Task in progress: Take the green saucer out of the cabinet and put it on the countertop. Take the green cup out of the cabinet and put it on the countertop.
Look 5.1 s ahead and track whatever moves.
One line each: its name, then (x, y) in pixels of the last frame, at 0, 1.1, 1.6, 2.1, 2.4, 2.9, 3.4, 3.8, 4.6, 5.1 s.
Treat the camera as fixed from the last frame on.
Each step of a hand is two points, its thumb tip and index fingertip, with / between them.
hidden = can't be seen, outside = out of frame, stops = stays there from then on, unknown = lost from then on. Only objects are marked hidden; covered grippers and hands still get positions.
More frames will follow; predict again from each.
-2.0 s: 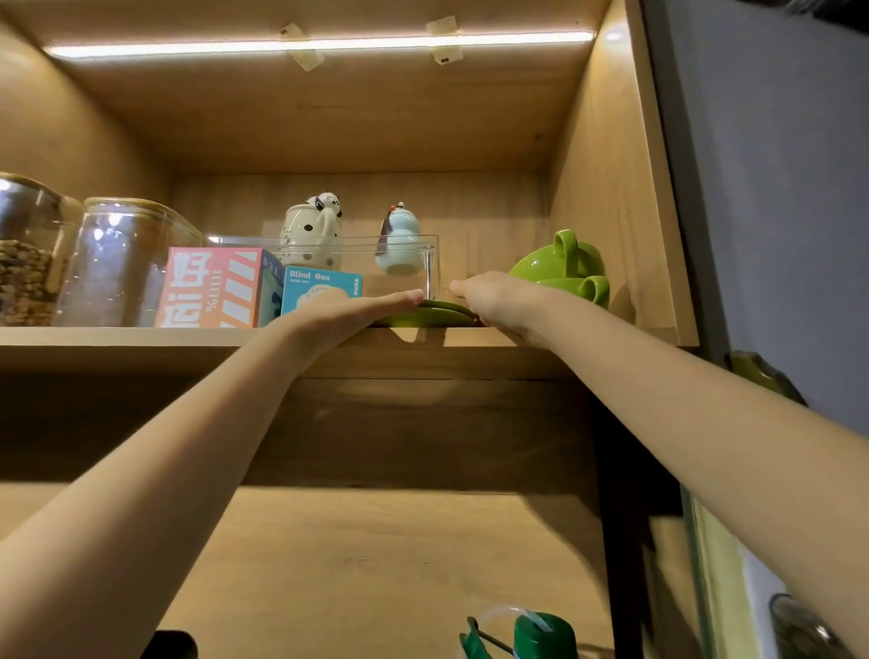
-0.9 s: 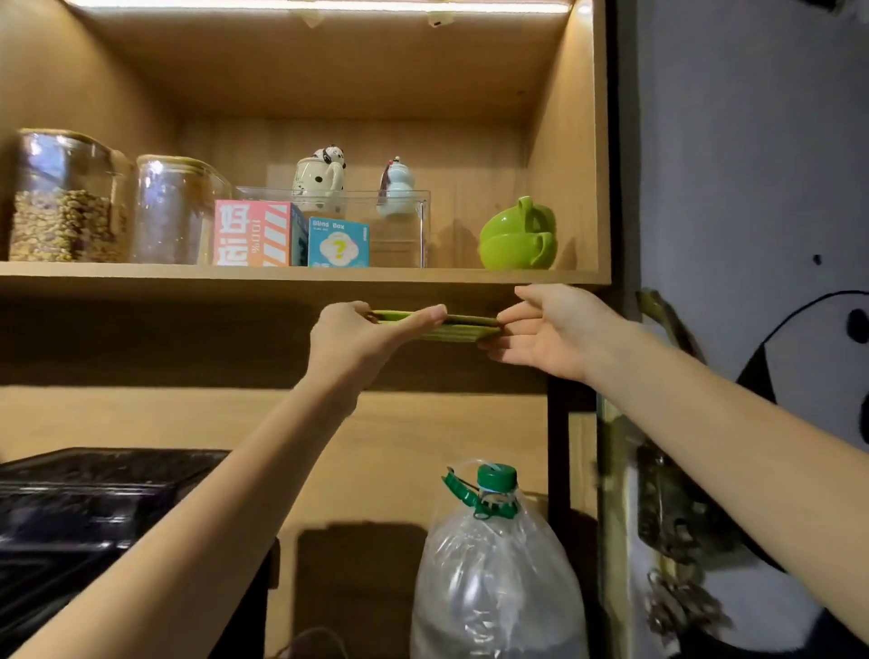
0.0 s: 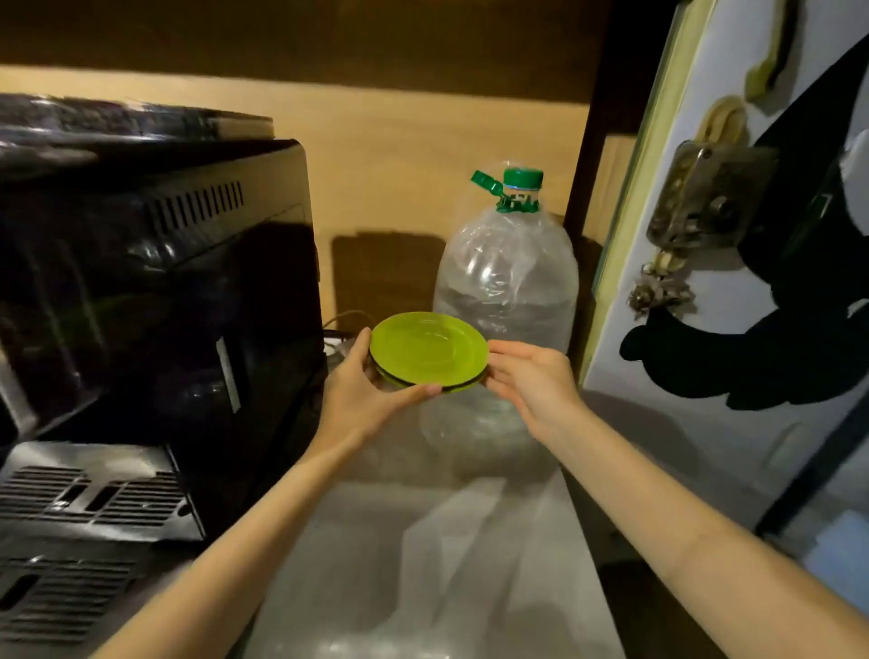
green saucer: (429, 348) (382, 499) stops
green saucer: (429, 364) (386, 511) stops
left hand: (444, 393)/(386, 324) (392, 547)/(346, 490) (394, 553)/(346, 490) (395, 531)/(360, 486) (442, 455)/(433, 431) (534, 240)/(524, 240) outside outside outside outside
right hand: (482, 358)/(477, 347) (427, 516)/(429, 500) (426, 517)/(427, 500) (439, 502)/(436, 485) (455, 448)/(458, 421) (542, 245)/(548, 204) outside outside outside outside

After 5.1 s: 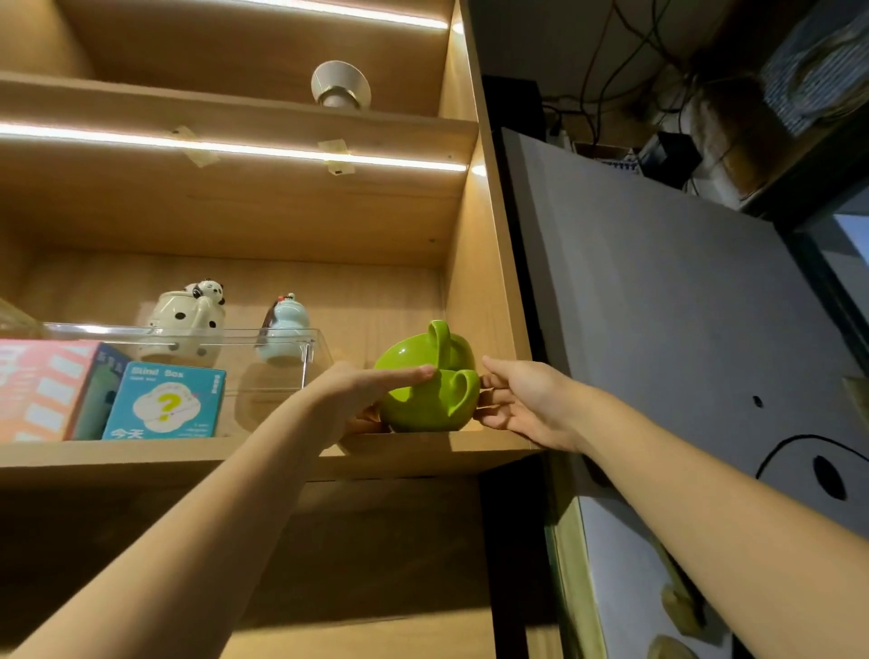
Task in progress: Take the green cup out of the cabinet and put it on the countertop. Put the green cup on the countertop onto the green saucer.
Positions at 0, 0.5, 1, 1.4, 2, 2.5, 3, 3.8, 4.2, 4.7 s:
green cup: (425, 356) (445, 341) outside outside hidden hidden hidden hidden hidden hidden
green cup: (428, 402) (452, 405) outside hidden hidden hidden hidden hidden hidden hidden
left hand: (439, 367)/(389, 384) (461, 351)/(406, 389) outside unknown
right hand: (481, 359)/(470, 379) (514, 341)/(484, 365) outside outside unknown

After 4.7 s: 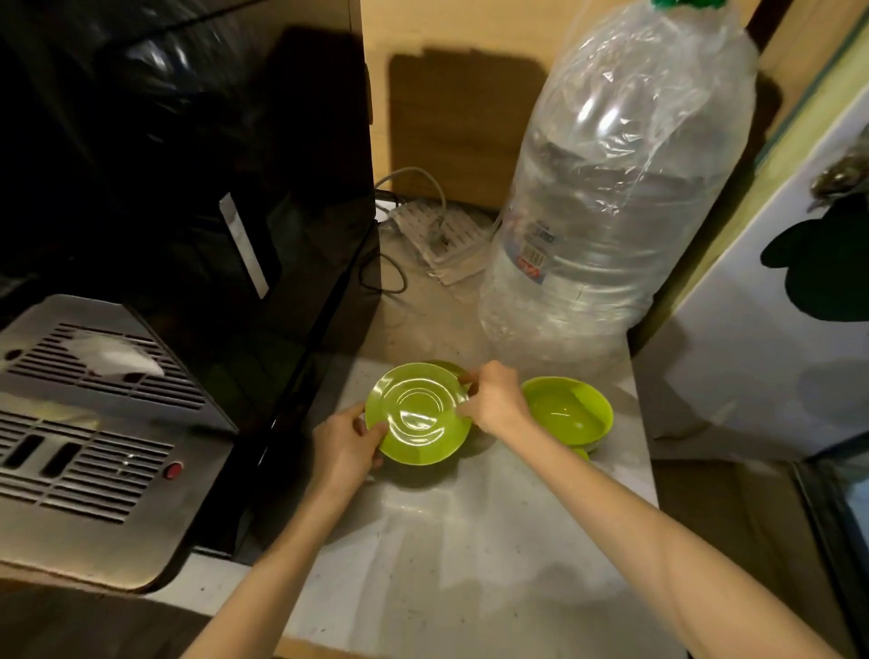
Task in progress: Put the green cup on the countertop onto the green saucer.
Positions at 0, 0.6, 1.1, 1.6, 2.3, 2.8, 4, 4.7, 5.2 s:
green saucer: (418, 413) (417, 506) (418, 498) (415, 505) stops
green cup: (565, 412) (565, 412) (565, 412) (565, 412) (555, 401) (454, 362) (438, 387) stops
green cup: (563, 439) (563, 439) (563, 439) (563, 439) (563, 439) (563, 439) (563, 439) (556, 419) (558, 417)
left hand: (386, 424)/(386, 413) (381, 512)/(387, 504) (388, 485)/(368, 473) (541, 411)/(539, 410) (532, 416)/(516, 388) (432, 384)/(411, 344) (489, 395)/(490, 394) (521, 423)/(520, 405) (521, 419)/(522, 400)
right hand: (463, 408)/(459, 389) (454, 513)/(456, 480) (454, 481)/(466, 453) (619, 403)/(616, 408) (597, 415)/(600, 419) (483, 382)/(493, 374) (561, 374)/(550, 389) (594, 419)/(588, 412) (601, 417)/(593, 409)

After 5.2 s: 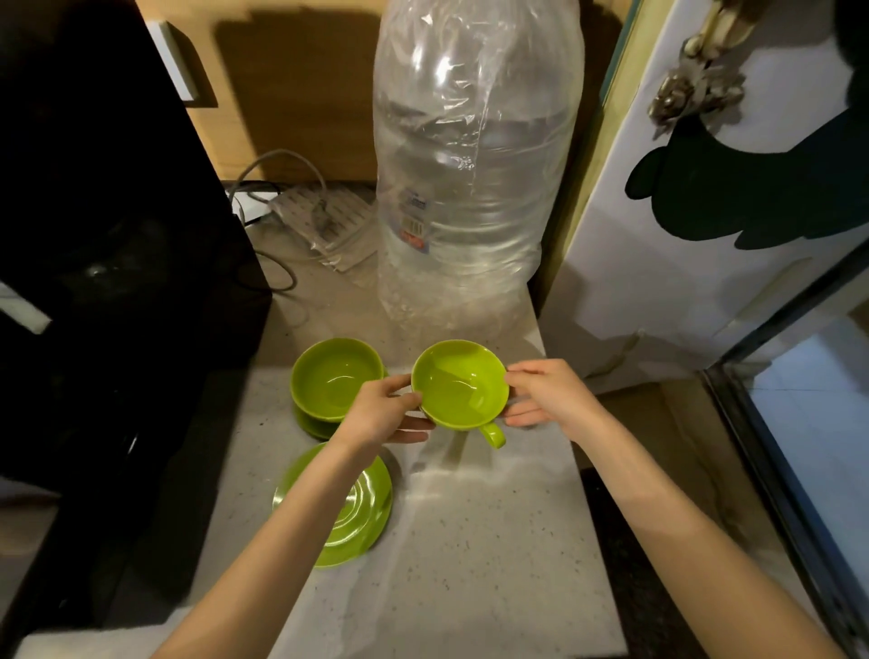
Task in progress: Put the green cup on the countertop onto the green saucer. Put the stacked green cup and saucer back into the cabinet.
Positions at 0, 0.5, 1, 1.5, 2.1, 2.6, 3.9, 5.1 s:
green saucer: (334, 504) (334, 504) (334, 504) (334, 504) (334, 504) (341, 518) (402, 392) hidden
green cup: (460, 385) (341, 433) (309, 499) (320, 491) (328, 488) (330, 487) (396, 330) hidden
left hand: (423, 395)/(425, 375) (299, 447)/(304, 411) (264, 523)/(268, 488) (275, 519)/(275, 485) (260, 509)/(269, 496) (288, 540)/(290, 541) (336, 388)/(345, 379) unknown
right hand: (501, 375)/(495, 369) (403, 406)/(395, 394) (364, 470)/(366, 455) (369, 466)/(370, 452) (392, 447)/(388, 455) (391, 489)/(384, 488) (484, 363)/(481, 362) unknown

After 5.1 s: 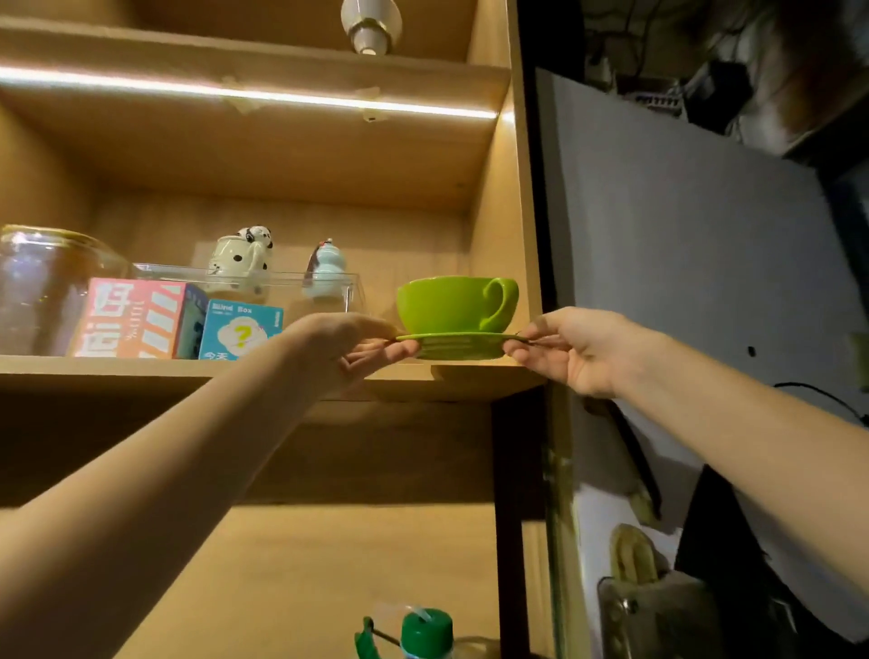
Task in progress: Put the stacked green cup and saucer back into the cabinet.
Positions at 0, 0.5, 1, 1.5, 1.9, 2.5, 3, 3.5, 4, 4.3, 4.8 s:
green saucer: (459, 342) (463, 350) (452, 355) stops
green cup: (456, 306) (460, 323) (449, 330) (447, 333) (447, 336) (436, 332) stops
right hand: (519, 342)/(510, 338) (513, 347)/(508, 355) (492, 347)/(488, 357) (478, 389)/(488, 333) (477, 402)/(494, 344) (445, 499)/(443, 445) outside outside unknown

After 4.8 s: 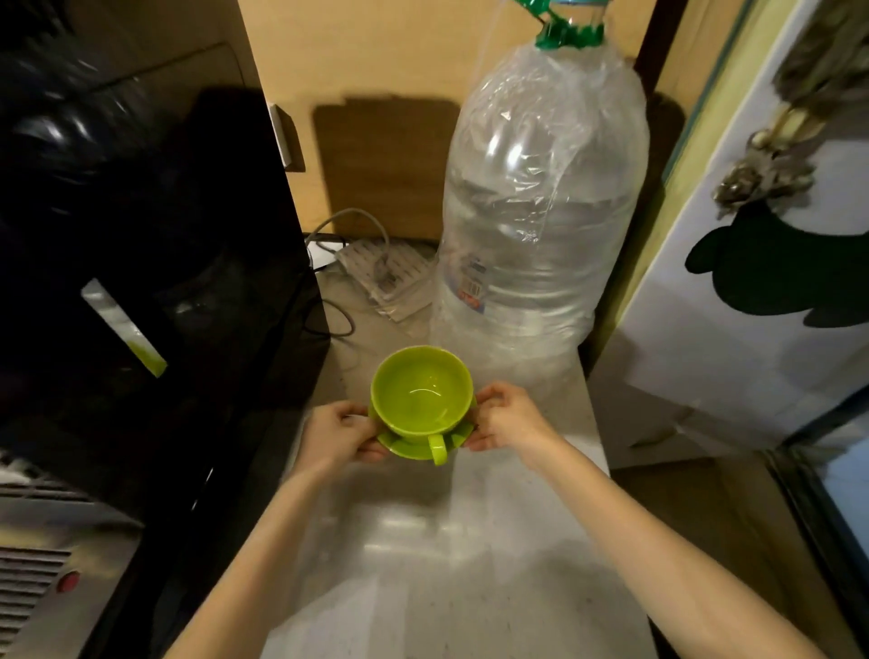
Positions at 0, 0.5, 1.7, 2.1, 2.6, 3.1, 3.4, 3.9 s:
green saucer: (422, 424) (495, 193) hidden hidden hidden hidden hidden hidden
green cup: (422, 391) (487, 121) hidden hidden hidden hidden hidden hidden
left hand: (381, 424)/(381, 416) (411, 191)/(426, 190) unknown
right hand: (475, 418)/(472, 401) (560, 192)/(563, 187) unknown

